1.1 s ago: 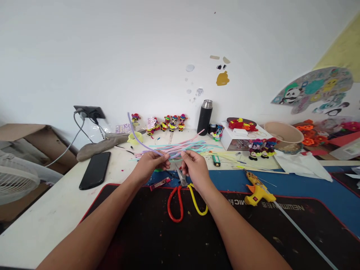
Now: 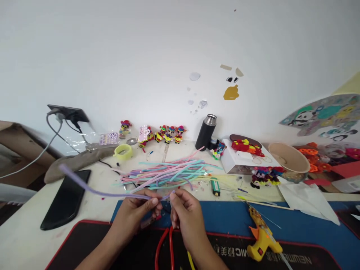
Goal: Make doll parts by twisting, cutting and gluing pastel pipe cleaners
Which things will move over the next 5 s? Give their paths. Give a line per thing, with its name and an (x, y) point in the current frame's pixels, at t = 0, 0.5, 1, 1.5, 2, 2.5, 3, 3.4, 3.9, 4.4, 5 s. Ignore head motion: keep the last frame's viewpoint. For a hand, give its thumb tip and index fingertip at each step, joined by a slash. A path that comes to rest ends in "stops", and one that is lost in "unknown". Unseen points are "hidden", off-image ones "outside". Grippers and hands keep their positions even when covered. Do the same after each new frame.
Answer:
purple pipe cleaner: (110, 195) (111, 188) (143, 166) (148, 176) (140, 177) (137, 176) (151, 147) (136, 172) (142, 164) (143, 171) (133, 173)
left hand: (159, 198)/(159, 201) (163, 201)/(164, 199) (170, 190)/(169, 191) (174, 188)/(170, 192) (174, 192)/(171, 193) (171, 188)/(167, 191) (171, 188)/(166, 189) (173, 193)/(170, 191) (172, 189)/(166, 190) (168, 185)/(166, 185) (174, 194)/(171, 194)
right hand: (170, 192)/(168, 200) (174, 195)/(174, 197) (176, 187)/(175, 191) (178, 184)/(179, 187) (179, 186)/(179, 185) (177, 187)/(177, 190) (171, 193)/(168, 196) (176, 185)/(176, 188) (172, 191)/(173, 197) (171, 191)/(172, 192) (174, 189)/(176, 193)

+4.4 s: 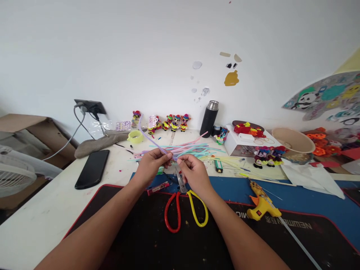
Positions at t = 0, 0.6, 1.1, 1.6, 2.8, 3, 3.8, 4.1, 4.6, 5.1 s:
purple pipe cleaner: (154, 143) (145, 143) (156, 126) (147, 141) (141, 140) (154, 141) (157, 126) (153, 135) (143, 146) (149, 140)
left hand: (175, 154)/(173, 157) (180, 162)/(177, 164) (177, 161)/(174, 164) (179, 162)/(176, 163) (178, 159)/(173, 162) (178, 160)/(173, 163) (177, 159)/(171, 164) (178, 159)/(174, 162) (179, 163)/(175, 164) (179, 163)/(173, 164)

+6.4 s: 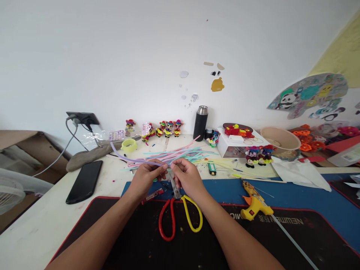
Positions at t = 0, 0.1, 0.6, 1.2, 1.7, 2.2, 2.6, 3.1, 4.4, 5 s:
purple pipe cleaner: (134, 160) (133, 159) (155, 141) (138, 157) (137, 155) (154, 139) (138, 148) (134, 165) (139, 162) (143, 163)
right hand: (170, 164)/(173, 167) (170, 164)/(173, 168) (170, 175)/(169, 176) (170, 165)/(172, 168) (172, 164)/(174, 168) (169, 173)/(169, 174) (170, 168)/(171, 171) (171, 163)/(173, 167) (169, 165)/(171, 169) (168, 169)/(169, 173)

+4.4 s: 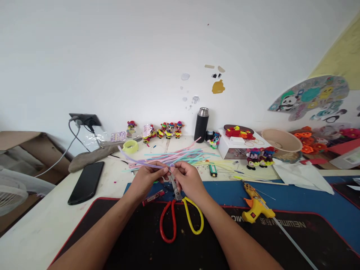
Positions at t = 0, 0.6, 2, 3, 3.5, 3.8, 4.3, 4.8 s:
purple pipe cleaner: (141, 164) (144, 164) (144, 165) (145, 151) (144, 158) (144, 165) (145, 164) (157, 152)
right hand: (170, 167)/(172, 170) (169, 170)/(171, 175) (170, 167)/(172, 170) (168, 179)/(170, 182) (169, 169)/(170, 172) (172, 165)/(173, 169) (172, 167)/(176, 172) (169, 176)/(171, 178)

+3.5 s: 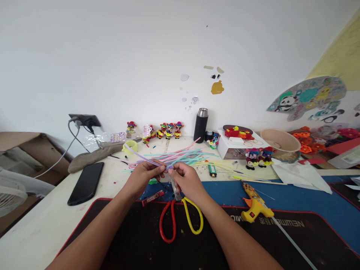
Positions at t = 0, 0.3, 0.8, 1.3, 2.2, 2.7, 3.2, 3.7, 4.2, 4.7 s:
purple pipe cleaner: (144, 158) (144, 165) (145, 165) (157, 153) (158, 149) (149, 161) (147, 158) (150, 157) (169, 150) (152, 156)
left hand: (168, 168)/(166, 168) (170, 171)/(168, 171) (171, 172)/(167, 174) (170, 169)/(164, 174) (169, 173)/(164, 178) (169, 168)/(168, 169) (170, 169)/(167, 172) (169, 171)/(165, 173) (166, 176)/(165, 181) (171, 168)/(167, 171)
right hand: (168, 169)/(170, 172) (171, 165)/(173, 169) (171, 168)/(175, 172) (169, 176)/(171, 178) (168, 177)/(168, 179) (169, 169)/(172, 172) (171, 170)/(172, 175) (169, 175)/(171, 179) (168, 181)/(168, 183) (169, 170)/(169, 173)

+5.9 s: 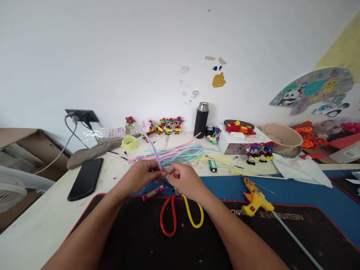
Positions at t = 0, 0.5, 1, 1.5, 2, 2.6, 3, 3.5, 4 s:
purple pipe cleaner: (154, 149) (148, 152) (146, 156) (147, 156) (153, 151) (148, 160) (143, 160) (143, 158) (157, 152)
left hand: (165, 174)/(164, 177) (170, 166)/(168, 167) (172, 167)/(170, 170) (170, 167)/(166, 171) (167, 172)/(168, 175) (172, 164)/(171, 169) (173, 168)/(169, 173) (170, 165)/(166, 170) (169, 171)/(163, 176)
right hand: (168, 177)/(169, 178) (168, 166)/(171, 168) (170, 164)/(173, 167) (169, 167)/(172, 168) (170, 175)/(170, 175) (170, 165)/(172, 167) (172, 164)/(174, 167) (170, 166)/(173, 169) (168, 172)/(170, 172)

